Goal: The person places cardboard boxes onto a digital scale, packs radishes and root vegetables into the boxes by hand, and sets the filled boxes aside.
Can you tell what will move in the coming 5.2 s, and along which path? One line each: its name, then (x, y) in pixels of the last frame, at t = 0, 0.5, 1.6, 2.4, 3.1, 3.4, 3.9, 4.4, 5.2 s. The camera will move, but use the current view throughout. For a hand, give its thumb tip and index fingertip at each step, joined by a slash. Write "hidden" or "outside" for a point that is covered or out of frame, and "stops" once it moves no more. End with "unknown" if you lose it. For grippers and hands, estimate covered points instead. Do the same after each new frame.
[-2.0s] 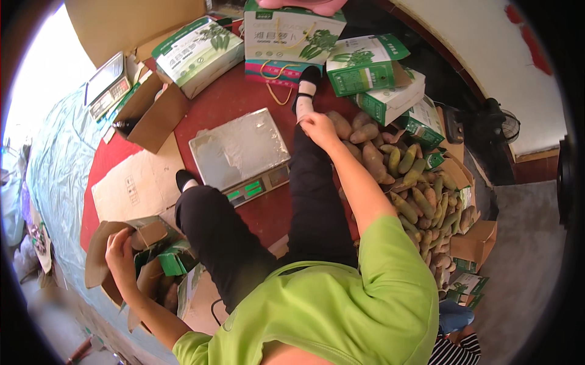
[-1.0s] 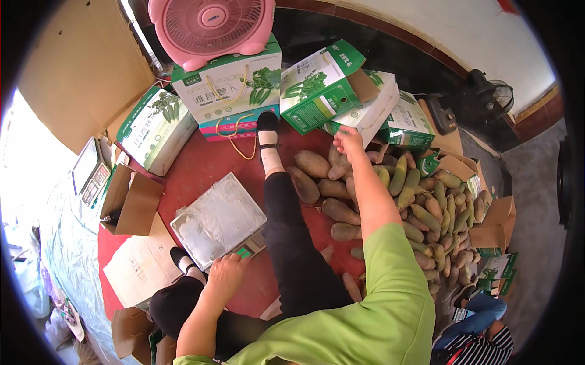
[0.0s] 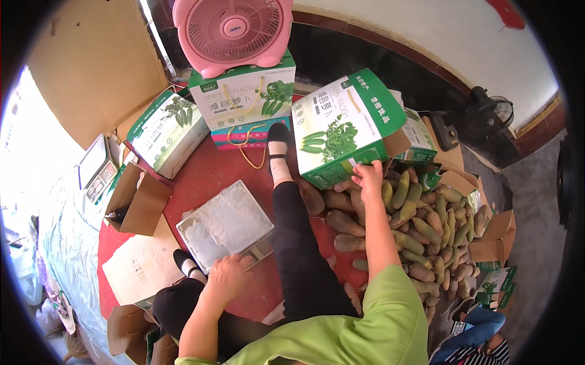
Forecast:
green and white cardboard box: (346, 128) (343, 145) (204, 227) (215, 224) (215, 226) (211, 227) (214, 233) (214, 231) (204, 236)
reddish-brown radish: hidden hidden hidden (353, 299) (353, 299) (350, 299) (351, 299) (356, 272) (219, 226)
left hand: (250, 275)/(251, 259) (209, 242)/(202, 223) (199, 269)/(196, 260) (194, 259)/(192, 255) (185, 253)/(181, 249) (186, 258)/(182, 254) (193, 261)/(190, 258) (200, 260)/(196, 260) (200, 260)/(197, 259)
right hand: (360, 163)/(368, 158) (378, 181)/(383, 167) (272, 192)/(267, 188) (336, 259)/(335, 256) (360, 290)/(359, 289) (348, 286)/(354, 286) (346, 296)/(356, 283) (353, 272)/(360, 260) (219, 219)/(211, 191)

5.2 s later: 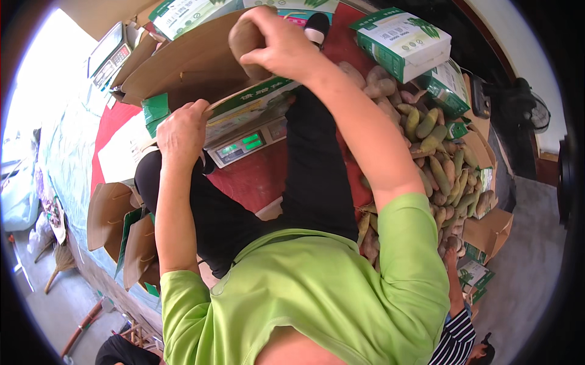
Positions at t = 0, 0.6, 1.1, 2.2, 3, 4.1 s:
green and white cardboard box: (219, 84) (234, 84) (234, 82) (228, 77) (225, 77) (240, 82)
yellowish-green radish: hidden hidden hidden (362, 177) (244, 68) hidden
left hand: (207, 112)/(203, 111) (204, 108)/(199, 106) (199, 107)/(193, 102) (205, 107)/(201, 105) (204, 108)/(200, 106) (197, 106)/(191, 103)
right hand: (246, 56)/(246, 24) (361, 103)/(362, 97) (329, 201)/(338, 194) (363, 179)/(373, 170) (237, 69)/(233, 54) (322, 183)/(320, 170)

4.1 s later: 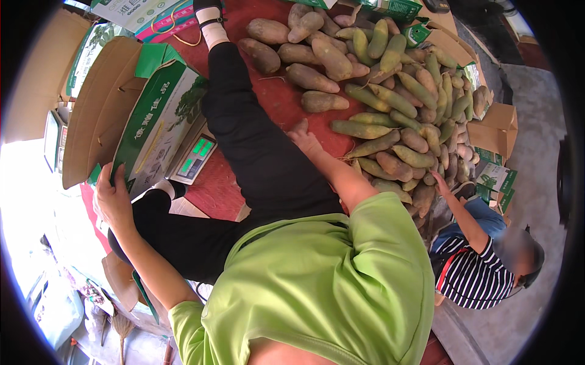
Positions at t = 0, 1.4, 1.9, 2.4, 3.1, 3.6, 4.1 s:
green and white cardboard box: (142, 117) (142, 119) (141, 118) (134, 116) (129, 118) (138, 136) (138, 136)
short brown radish: (300, 127) (300, 127) (310, 134) (305, 129) (109, 81) hidden hidden
left hand: (119, 165)/(115, 164) (115, 168)/(108, 165) (114, 169)/(107, 166) (121, 167)/(119, 165) (124, 167)/(121, 166) (116, 177)/(108, 163) (256, 361)/(267, 355)
right hand: (292, 150)/(285, 138) (342, 170)/(342, 160) (311, 144)/(325, 128) (310, 140)/(319, 121) (128, 72)/(135, 24) (318, 111)/(321, 103) (364, 138)/(366, 135)

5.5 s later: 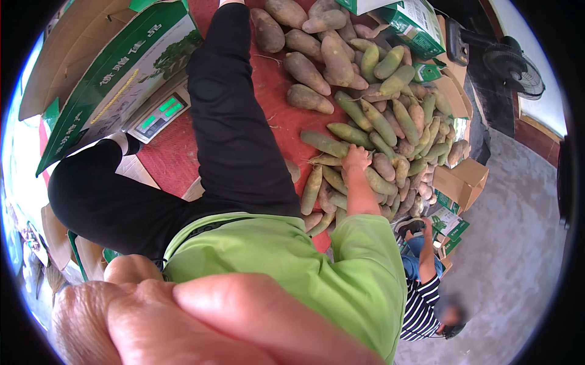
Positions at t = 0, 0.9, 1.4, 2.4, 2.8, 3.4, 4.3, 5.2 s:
long green radish: (324, 143) (325, 113) outside hidden hidden hidden hidden (124, 53)
green radish with a thin root tail: (329, 160) (329, 160) (329, 160) (329, 160) (329, 160) (332, 162) (330, 161) (320, 172)
left hand: (286, 329)/(282, 318) (185, 350)/(185, 334) (150, 351)/(155, 338) (173, 324)/(171, 318) (183, 322)/(176, 318) (128, 238)/(148, 245) (33, 130)/(34, 121) (50, 125)/(53, 123)
right hand: (347, 158)/(353, 149) (347, 140)/(362, 129) outside (310, 137)/(315, 129) (312, 152)/(315, 146) (345, 158)/(347, 151) (365, 159)/(367, 150) (360, 165)/(363, 151)

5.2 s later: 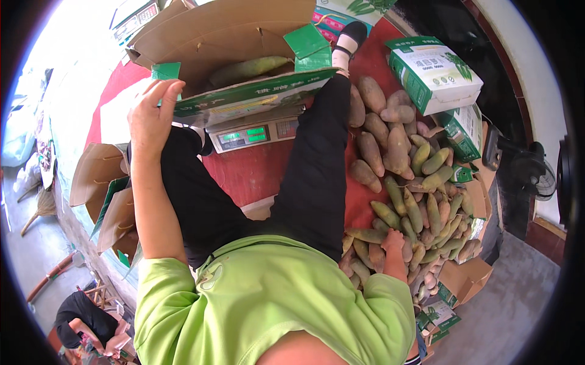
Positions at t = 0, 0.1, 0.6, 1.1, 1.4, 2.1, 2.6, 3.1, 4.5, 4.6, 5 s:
green radish with a thin root tail: (367, 235) (369, 235) (403, 174) (330, 14) (261, 63) hidden hidden hidden (254, 69) stops
thick green radish: (400, 260) (400, 260) (400, 260) (400, 260) (400, 260) (400, 260) (400, 260) (401, 265) (436, 191) (446, 158) (304, 36)
left hand: (178, 83)/(177, 84) (182, 87)/(178, 90) (200, 107)/(186, 113) (200, 103)/(189, 110) (197, 97)/(186, 104) (153, 76)/(160, 75) (143, 75)/(152, 73) (149, 74)/(154, 70) (178, 78)/(174, 81) (179, 79)/(175, 82) (183, 81)/(178, 85)
right hand: (386, 243)/(392, 231) (383, 244)/(390, 231) (416, 188)/(429, 181) (381, 33)/(392, 18) (303, 35)/(316, 20) (340, 224)/(340, 226) (375, 233)/(381, 228) (387, 248)/(390, 243) (460, 212)/(466, 206) (477, 189)/(483, 180) (369, 28)/(372, 13)

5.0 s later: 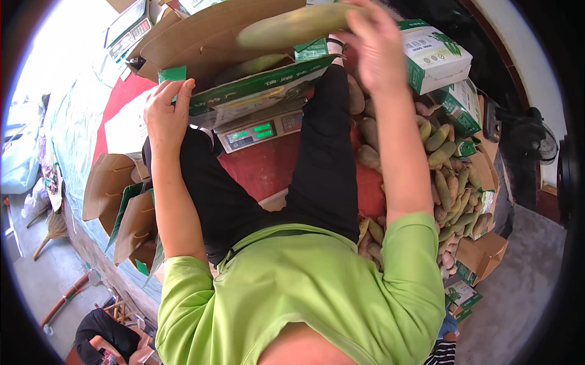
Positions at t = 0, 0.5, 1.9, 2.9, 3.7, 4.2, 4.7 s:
slender yellow-green radish: (363, 229) (363, 229) (363, 229) (358, 236) (367, 230) (420, 128) (263, 43)
left hand: (191, 81)/(186, 86) (180, 82)/(179, 83) (161, 75)/(164, 75) (167, 76)/(167, 78) (178, 76)/(173, 79) (183, 79)/(179, 81) (183, 80)/(180, 83)
right hand: (352, 15)/(353, 1) (369, 143)/(369, 137) (367, 228)/(367, 224) (353, 218)/(355, 216) (376, 219)/(376, 217) (452, 139)/(448, 131) (357, 21)/(354, 11)

